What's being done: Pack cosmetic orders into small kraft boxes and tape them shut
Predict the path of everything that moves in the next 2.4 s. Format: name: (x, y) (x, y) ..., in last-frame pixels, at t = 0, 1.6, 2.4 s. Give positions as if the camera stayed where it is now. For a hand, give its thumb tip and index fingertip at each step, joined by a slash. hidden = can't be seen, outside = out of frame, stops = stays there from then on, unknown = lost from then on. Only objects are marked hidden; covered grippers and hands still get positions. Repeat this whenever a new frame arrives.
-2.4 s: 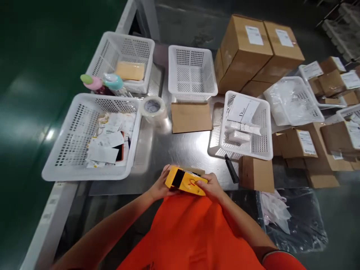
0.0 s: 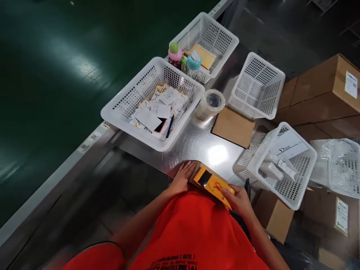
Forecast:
yellow tape dispenser: (214, 187) (233, 203) (272, 214)
small kraft box: (196, 172) (203, 177) (221, 184)
left hand: (189, 180)/(194, 165) (203, 193)/(213, 176) (220, 170)/(215, 160)
right hand: (221, 188)/(225, 197) (236, 205)/(237, 211) (277, 224)/(267, 224)

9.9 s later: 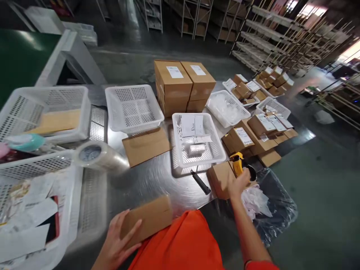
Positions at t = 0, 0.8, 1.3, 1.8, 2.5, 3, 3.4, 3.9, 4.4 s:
yellow tape dispenser: (241, 167) (127, 228) (137, 221) (123, 231) (127, 224) (128, 226) (126, 228) (124, 228) (183, 204)
small kraft box: (147, 221) (160, 202) (134, 217) (136, 211) (123, 222) (137, 215) (133, 219) (133, 219) (142, 218)
left hand: (134, 237)/(140, 223) (147, 234)/(143, 210) (107, 220)/(125, 219) (107, 223)/(107, 233) (89, 227)/(92, 235) (136, 209)/(138, 212) (138, 226)/(132, 208) (141, 236)/(139, 197) (130, 239)/(128, 206)
right hand: (226, 174)/(234, 167) (150, 217)/(164, 216) (156, 211)/(173, 208) (146, 216)/(166, 211) (144, 215)/(164, 209) (145, 215)/(164, 209) (143, 214)/(163, 210) (139, 216)/(159, 214) (191, 200)/(203, 197)

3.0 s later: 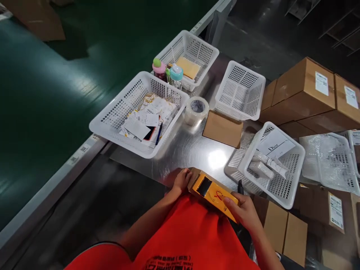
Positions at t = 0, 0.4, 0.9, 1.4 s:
yellow tape dispenser: (215, 197) (215, 197) (223, 201) (250, 221)
small kraft box: (195, 180) (195, 182) (205, 187) (210, 193)
left hand: (192, 173)/(191, 177) (189, 187)/(192, 171) (196, 201)/(208, 172) (188, 194)/(198, 171)
right hand: (222, 198)/(233, 208) (224, 197)/(233, 208) (223, 197)/(228, 207) (250, 221)/(257, 230)

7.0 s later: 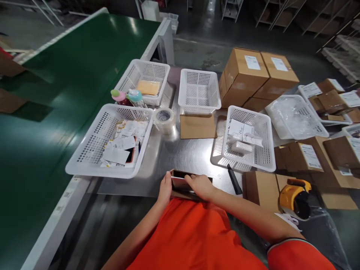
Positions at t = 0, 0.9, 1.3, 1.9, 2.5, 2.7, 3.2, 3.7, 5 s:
white Dior card: (183, 182) (189, 179) (192, 180) (192, 185) (194, 184) (194, 182) hidden hidden (196, 175)
bubble-wrapped pink cosmetic: (242, 148) (242, 148) (242, 148) (247, 150) (266, 162) (240, 183) (199, 189) (191, 188) (195, 181)
right hand: (191, 182)/(189, 180) (190, 185)/(188, 177) (196, 189)/(195, 186) (247, 151)/(244, 147) (270, 158)/(260, 149) (248, 176)/(227, 170) (201, 201)/(197, 185) (199, 200)/(195, 191) (196, 191)/(190, 184)

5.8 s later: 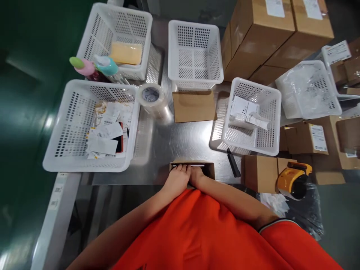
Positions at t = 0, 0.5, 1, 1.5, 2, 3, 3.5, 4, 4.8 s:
yellow tape dispenser: (294, 181) (294, 181) (294, 181) (294, 181) (294, 181) (294, 181) (295, 181) (198, 178) (199, 179)
white Dior card: (192, 166) (192, 171) (185, 170) (186, 171) hidden hidden hidden hidden hidden
left hand: (185, 173)/(189, 166) (188, 176)/(191, 174) (189, 177)/(194, 173) (175, 172)/(175, 159) (174, 170)/(177, 165) (178, 182)/(187, 173) (179, 182)/(190, 175) (185, 183)/(191, 171) (181, 168)/(179, 175)

